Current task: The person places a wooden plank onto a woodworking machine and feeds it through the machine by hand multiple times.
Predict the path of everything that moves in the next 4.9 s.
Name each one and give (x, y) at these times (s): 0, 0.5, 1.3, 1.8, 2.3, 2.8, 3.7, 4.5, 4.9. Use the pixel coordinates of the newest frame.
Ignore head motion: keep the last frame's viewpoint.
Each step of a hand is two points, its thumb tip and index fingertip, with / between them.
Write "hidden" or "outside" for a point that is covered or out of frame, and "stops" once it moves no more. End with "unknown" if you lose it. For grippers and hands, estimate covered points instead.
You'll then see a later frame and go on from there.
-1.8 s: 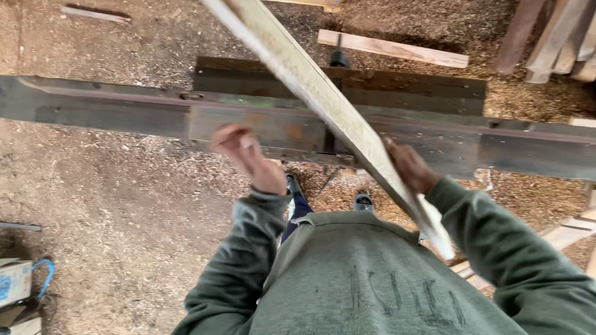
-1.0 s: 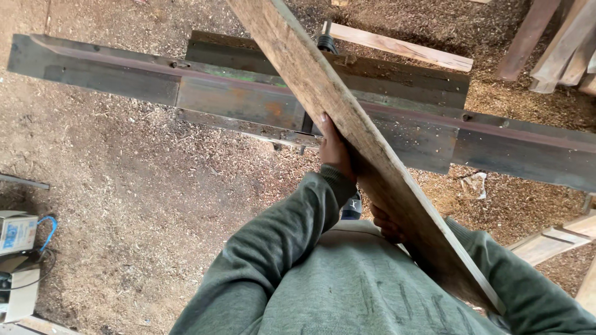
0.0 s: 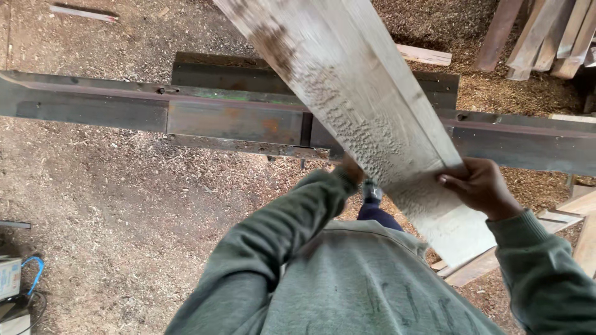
long flat wooden plank: (359, 112) (409, 169) (448, 159) (424, 156) (411, 156) (398, 141) (354, 137) (334, 133) (323, 132)
left hand: (376, 138)/(378, 142) (398, 182)/(397, 155) (405, 155)/(404, 151) (399, 155)/(411, 144) (402, 159)/(400, 137) (404, 135)/(364, 123) (378, 132)/(342, 135) (367, 131)/(329, 133) (357, 130)/(319, 132)
right hand: (440, 180)/(438, 173) (445, 180)/(469, 183) (484, 168)/(503, 168) (449, 161)/(440, 150) (437, 162)/(425, 152) (438, 155)/(420, 143) (430, 145)/(410, 131) (417, 138)/(396, 131) (406, 137)/(384, 130)

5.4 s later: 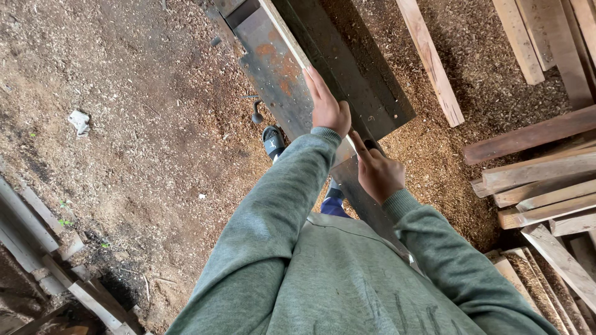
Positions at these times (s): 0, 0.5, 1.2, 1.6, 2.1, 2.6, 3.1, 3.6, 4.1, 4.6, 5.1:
long flat wooden plank: (309, 70) (303, 57) (301, 44) (295, 33) (293, 30) (293, 23) (294, 19) (293, 16) (291, 5) (291, 6) outside
left hand: (335, 105)/(305, 68) (330, 92)/(299, 54) (326, 76)/(295, 36) (323, 68)/(291, 26) (321, 65)/(290, 23) (319, 59)/(288, 16) (319, 54)/(288, 10) (318, 50)/(286, 5) (319, 42)/outside (318, 43)/outside (314, 31)/outside
right hand: (361, 154)/(353, 132) (357, 143)/(348, 119) (355, 129)/(345, 103) (351, 122)/(342, 96) (349, 120)/(340, 92) (348, 115)/(339, 87) (349, 110)/(340, 82) (348, 106)/(340, 79) (346, 100)/(338, 73) (347, 99)/(338, 73) (345, 92)/(336, 66)

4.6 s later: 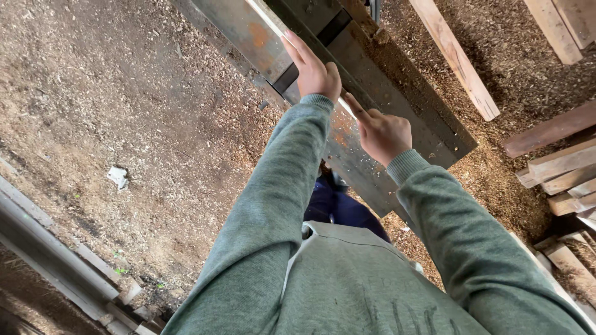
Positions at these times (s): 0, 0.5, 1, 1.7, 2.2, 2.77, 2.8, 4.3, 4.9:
long flat wooden plank: (291, 39) (284, 33) (282, 30) (280, 25) (276, 21) (269, 11) (269, 12) outside outside
left hand: (322, 66)/(283, 30) (316, 57)/(273, 20) (317, 58)/(275, 20) (315, 52)/(272, 14) (312, 51)/(270, 12) (312, 44)/(267, 3) (312, 44)/(267, 3) (300, 23)/outside (296, 18)/outside
right hand: (360, 116)/(347, 93) (357, 110)/(343, 87) (357, 110)/(344, 87) (354, 106)/(341, 83) (352, 103)/(341, 81) (350, 98)/(338, 75) (350, 98)/(338, 75) (340, 81)/(329, 55) (338, 77)/(326, 52)

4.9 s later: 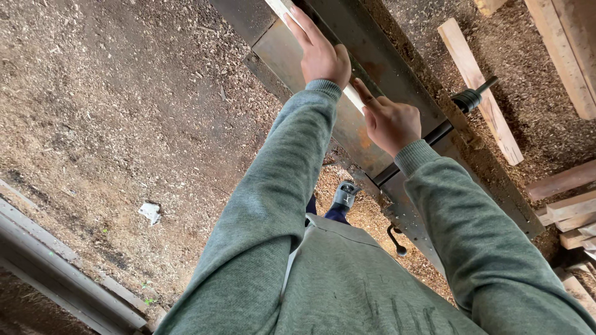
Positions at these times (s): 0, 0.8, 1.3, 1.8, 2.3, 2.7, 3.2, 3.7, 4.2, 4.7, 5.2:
long flat wooden plank: (296, 20) (314, 57) (365, 121) (402, 146) (421, 161) (403, 164) (414, 156) (411, 160) (409, 96) (422, 124) (446, 151)
left hand: (329, 49)/(290, 8) (320, 36)/(272, 2) (300, 99)/(310, 88) (397, 99)/(446, 77) (354, 94)/(386, 83) (346, 80)/(380, 69) (358, 84)/(399, 75) (356, 102)/(398, 99) (378, 101)/(360, 87) (401, 152)/(385, 127) (406, 79)/(403, 71)
right hand: (366, 104)/(356, 81) (356, 103)/(364, 81) (450, 183)/(451, 157) (454, 209)/(467, 147) (453, 209)/(434, 153) (438, 196)/(408, 154) (410, 186)/(414, 110) (421, 219)/(409, 159) (493, 126)/(489, 123) (488, 100)/(484, 125) (439, 137)/(417, 159)

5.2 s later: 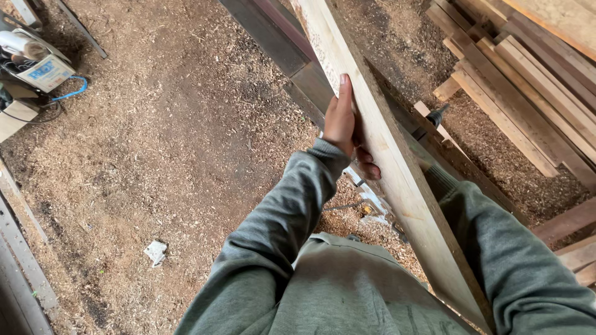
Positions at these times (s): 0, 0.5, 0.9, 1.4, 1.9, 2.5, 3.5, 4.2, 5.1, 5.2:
long flat wooden plank: (382, 140) (395, 154) (381, 138) (404, 128) (403, 135) (433, 158) (446, 278) (460, 272) (412, 240) (409, 235)
left hand: (341, 78)/(348, 91) (362, 83)/(362, 105) (335, 72)/(373, 80) (359, 60)/(377, 68) (340, 64)/(375, 72) (413, 109)/(421, 106) (445, 283)/(445, 263) (464, 276)/(443, 241) (399, 214)/(367, 200) (399, 212)/(366, 198)
right hand: (377, 132)/(366, 151) (383, 141)/(373, 159) (401, 138)/(402, 155) (423, 141)/(429, 129) (412, 133)/(412, 142) (501, 220)/(480, 182) (481, 323)/(494, 333) (501, 325)/(511, 317) (457, 295)/(465, 291) (455, 293)/(462, 290)

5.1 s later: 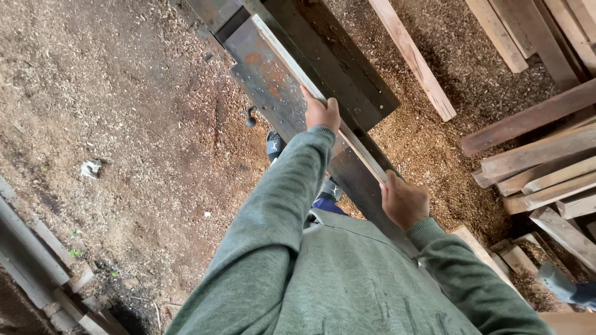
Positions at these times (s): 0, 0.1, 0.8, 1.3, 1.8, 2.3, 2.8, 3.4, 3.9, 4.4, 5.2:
long flat wooden plank: (343, 130) (340, 125) (308, 80) (299, 66) (297, 61) (292, 53) (291, 44) (290, 45) (287, 37) (278, 26) (274, 16)
left hand: (330, 100)/(297, 86) (330, 98)/(295, 83) (308, 68)/(274, 56) (302, 60)/(269, 49) (301, 58)/(269, 47) (296, 47)/(264, 36) (295, 40)/(262, 30) (315, 65)/(279, 45) (309, 58)/(273, 36) (299, 47)/(261, 21) (294, 40)/(257, 14)
right hand: (382, 182)/(390, 178) (380, 180)/(387, 177) (362, 151)/(369, 145) (358, 146)/(365, 136) (358, 145)/(365, 135) (353, 133)/(360, 126) (354, 128)/(361, 120) (351, 124)/(358, 117) (344, 115)/(353, 109) (335, 103)/(343, 98) (331, 98)/(339, 91)

